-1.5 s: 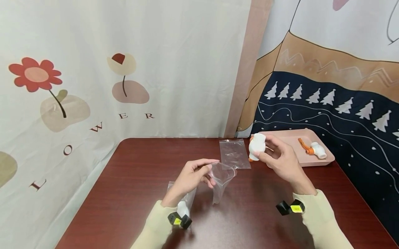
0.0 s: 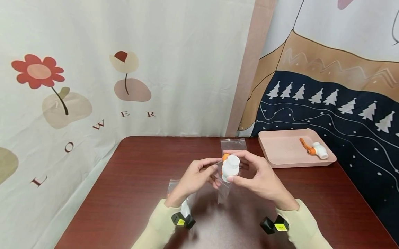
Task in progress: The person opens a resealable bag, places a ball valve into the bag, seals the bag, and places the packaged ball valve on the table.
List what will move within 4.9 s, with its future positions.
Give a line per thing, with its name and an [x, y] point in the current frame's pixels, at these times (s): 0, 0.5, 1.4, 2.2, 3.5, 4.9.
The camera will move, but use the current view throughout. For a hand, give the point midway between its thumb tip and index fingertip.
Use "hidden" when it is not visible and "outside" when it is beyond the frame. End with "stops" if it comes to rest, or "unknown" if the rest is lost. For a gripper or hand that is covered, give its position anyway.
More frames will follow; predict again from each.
white ball valve with orange handle: [230, 168] [230, 170] [228, 174] [228, 175] [224, 182] [227, 188]
clear resealable plastic bag: [223, 185] [221, 187] [219, 185] [218, 182] [221, 183] [231, 188]
left hand: [216, 165] [217, 165] [218, 162] [218, 162] [214, 164] [205, 173]
right hand: [223, 169] [222, 173] [221, 177] [221, 177] [223, 181] [237, 177]

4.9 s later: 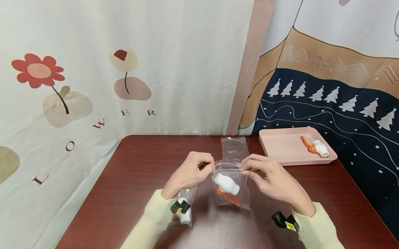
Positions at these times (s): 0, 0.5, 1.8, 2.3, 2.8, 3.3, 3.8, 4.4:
white ball valve with orange handle: [227, 187] [227, 185] [224, 172] [223, 173] [223, 173] [226, 178] stops
clear resealable plastic bag: [231, 186] [232, 182] [229, 170] [229, 171] [228, 171] [227, 177] stops
left hand: [205, 171] [210, 176] [210, 159] [210, 159] [218, 160] [222, 167] stops
right hand: [237, 175] [242, 171] [239, 161] [240, 161] [235, 160] [225, 168] [225, 168] [228, 168]

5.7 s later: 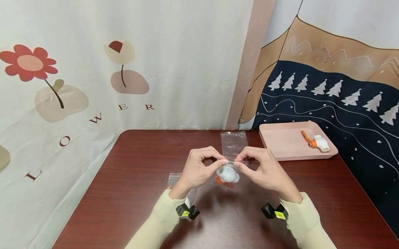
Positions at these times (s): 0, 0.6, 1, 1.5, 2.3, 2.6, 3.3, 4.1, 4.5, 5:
white ball valve with orange handle: [228, 175] [226, 175] [224, 174] [223, 173] [223, 172] [224, 171] [229, 177] [228, 177] [222, 173] [217, 170]
clear resealable plastic bag: [229, 174] [230, 174] [229, 173] [229, 172] [229, 170] [229, 170] [229, 175] [228, 174] [224, 169] [223, 166]
left hand: [222, 164] [220, 162] [218, 160] [217, 159] [216, 158] [219, 159] [226, 162] [224, 161] [217, 156] [210, 153]
right hand: [231, 166] [235, 166] [237, 166] [240, 165] [247, 165] [244, 162] [227, 164] [229, 164] [234, 164] [243, 163]

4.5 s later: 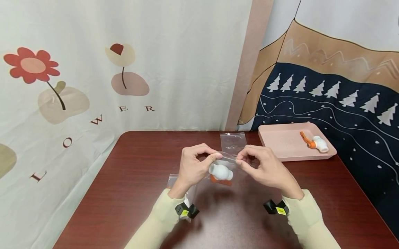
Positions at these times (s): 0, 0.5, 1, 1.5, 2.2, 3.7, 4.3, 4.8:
white ball valve with orange handle: [221, 173] [216, 171] [221, 172] [232, 173] [230, 180] [215, 207] stops
clear resealable plastic bag: [223, 169] [223, 166] [227, 168] [234, 168] [233, 174] [217, 203] stops
left hand: [216, 156] [209, 153] [211, 154] [211, 153] [219, 166] [206, 191] [203, 184] [201, 184]
right hand: [233, 164] [241, 164] [244, 159] [244, 154] [245, 154] [274, 158] stops

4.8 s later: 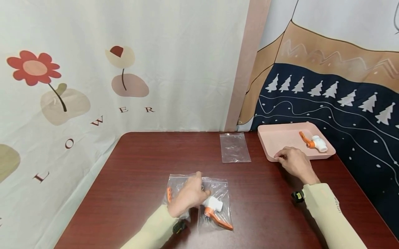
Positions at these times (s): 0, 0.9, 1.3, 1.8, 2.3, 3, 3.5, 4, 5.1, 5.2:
clear resealable plastic bag: [234, 147] [234, 147] [234, 147] [236, 148] [234, 150] [227, 155] [225, 156] [225, 156] [219, 151] [218, 150]
left hand: [200, 184] [207, 158] [224, 153] [233, 155] [231, 161] [222, 167] [213, 147] [210, 142] [204, 139] [203, 139]

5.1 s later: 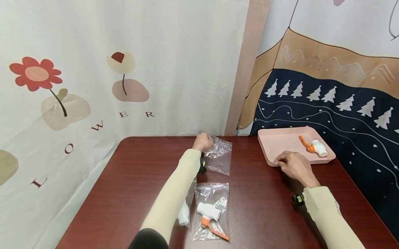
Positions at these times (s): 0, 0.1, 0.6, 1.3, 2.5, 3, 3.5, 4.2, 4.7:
clear resealable plastic bag: [218, 156] [217, 155] [213, 156] [211, 150] [220, 166] [222, 170] [223, 168] [230, 156] [226, 159]
left hand: [204, 143] [202, 143] [203, 142] [199, 137] [212, 158] [218, 165] [211, 155] [222, 163] [218, 164]
right hand: [273, 163] [272, 163] [272, 163] [272, 164] [229, 153] [224, 165] [225, 162] [222, 168] [220, 166]

